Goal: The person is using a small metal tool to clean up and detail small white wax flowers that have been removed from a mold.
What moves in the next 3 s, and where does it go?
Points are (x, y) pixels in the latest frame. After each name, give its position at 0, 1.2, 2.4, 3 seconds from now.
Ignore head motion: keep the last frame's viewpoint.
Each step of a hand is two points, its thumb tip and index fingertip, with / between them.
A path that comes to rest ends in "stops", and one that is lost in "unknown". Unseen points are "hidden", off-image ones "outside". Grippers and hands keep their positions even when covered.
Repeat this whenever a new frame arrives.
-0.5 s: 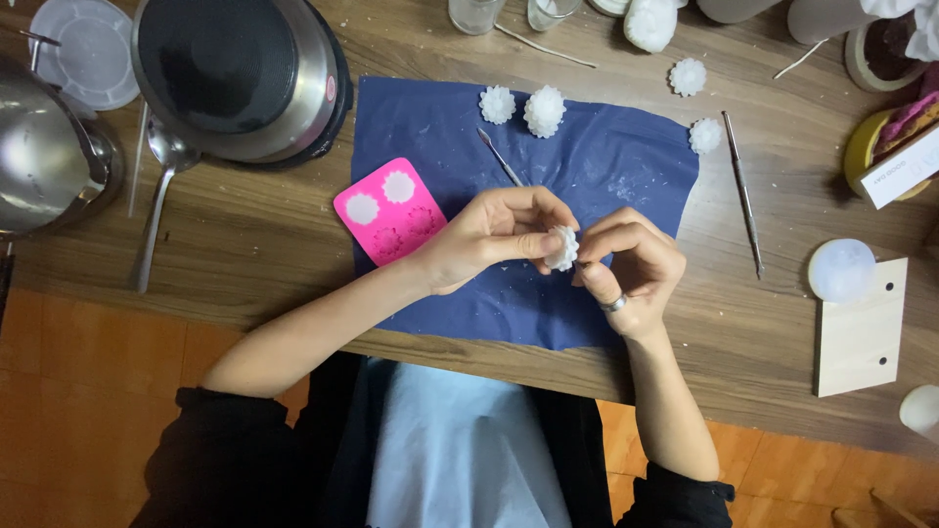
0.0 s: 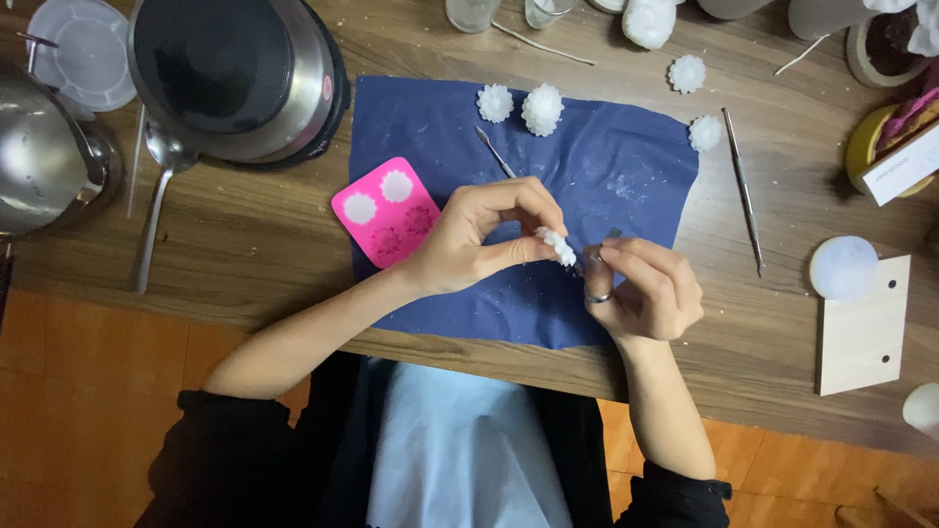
small white wax flower: (556, 246) (557, 259) (559, 272) (559, 274)
small flat metal blade tool: (603, 246) (602, 249) (588, 254) (583, 255)
left hand: (562, 250)/(568, 232) (563, 260)/(571, 250) (566, 271)/(575, 262) (565, 274)/(582, 259)
right hand: (595, 245)/(604, 250) (596, 257)/(585, 269) (586, 270)/(578, 277) (582, 273)/(579, 281)

